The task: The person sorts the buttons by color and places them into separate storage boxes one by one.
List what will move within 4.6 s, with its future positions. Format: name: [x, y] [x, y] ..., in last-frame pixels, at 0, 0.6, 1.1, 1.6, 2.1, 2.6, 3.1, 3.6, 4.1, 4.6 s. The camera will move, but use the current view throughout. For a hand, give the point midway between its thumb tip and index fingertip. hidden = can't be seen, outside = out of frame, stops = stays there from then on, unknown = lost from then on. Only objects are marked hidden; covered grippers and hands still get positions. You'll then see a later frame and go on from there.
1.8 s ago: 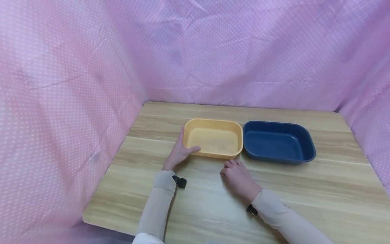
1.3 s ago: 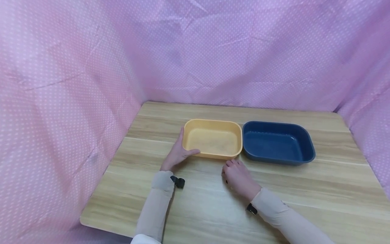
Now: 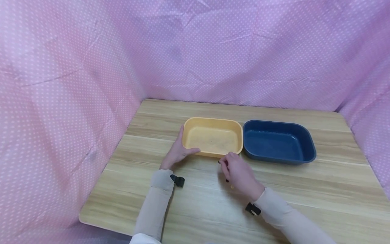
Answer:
dark blue button: [219, 162] [221, 150] [225, 142] [226, 136] [226, 134] [226, 133] [227, 134] [228, 147] stops
right hand: [221, 165] [223, 152] [226, 143] [227, 137] [227, 135] [227, 134] [228, 134] [231, 134] [243, 150] [244, 171]

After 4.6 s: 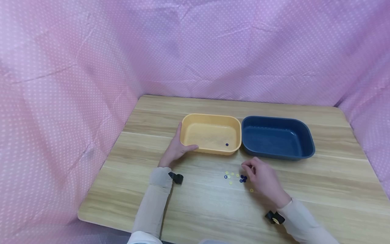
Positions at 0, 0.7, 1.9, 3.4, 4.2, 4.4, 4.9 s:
right hand: [243, 169] [242, 179] [246, 180] [245, 179] [244, 179] [244, 178] [247, 179]

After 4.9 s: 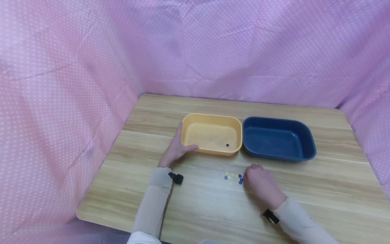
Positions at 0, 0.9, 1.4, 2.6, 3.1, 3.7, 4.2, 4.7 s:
dark blue button: hidden hidden [235, 163] [231, 143] [232, 138] [232, 135] [234, 136] [230, 148]
right hand: [248, 180] [246, 178] [237, 165] [233, 144] [234, 139] stops

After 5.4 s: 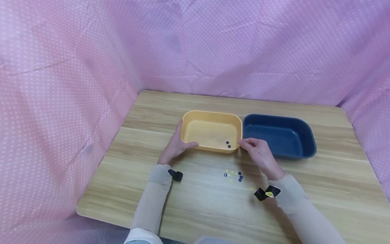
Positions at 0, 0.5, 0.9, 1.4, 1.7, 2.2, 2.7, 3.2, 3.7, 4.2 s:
right hand: [239, 142] [241, 149] [242, 155] [241, 162] [242, 167] [241, 177] [242, 179] [242, 181] [243, 183] [240, 180]

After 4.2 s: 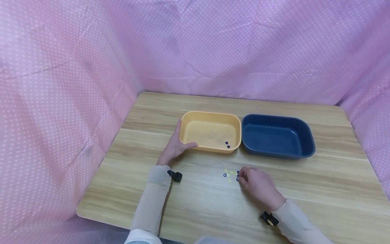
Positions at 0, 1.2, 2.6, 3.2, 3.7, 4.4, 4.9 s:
dark blue button: hidden hidden [235, 172] hidden hidden [229, 165] [227, 155]
right hand: [239, 180] [236, 177] [238, 175] [240, 177] [240, 178] [231, 168] [229, 157]

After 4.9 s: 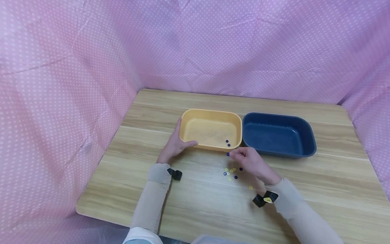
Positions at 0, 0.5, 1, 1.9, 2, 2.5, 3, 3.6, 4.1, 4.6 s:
dark blue button: [228, 154] [227, 144] [228, 135] [230, 128] [231, 128] [230, 128] [231, 128] [226, 140] stops
right hand: [229, 156] [228, 146] [230, 137] [232, 130] [232, 130] [232, 130] [232, 129] [232, 129] [233, 131] [236, 139]

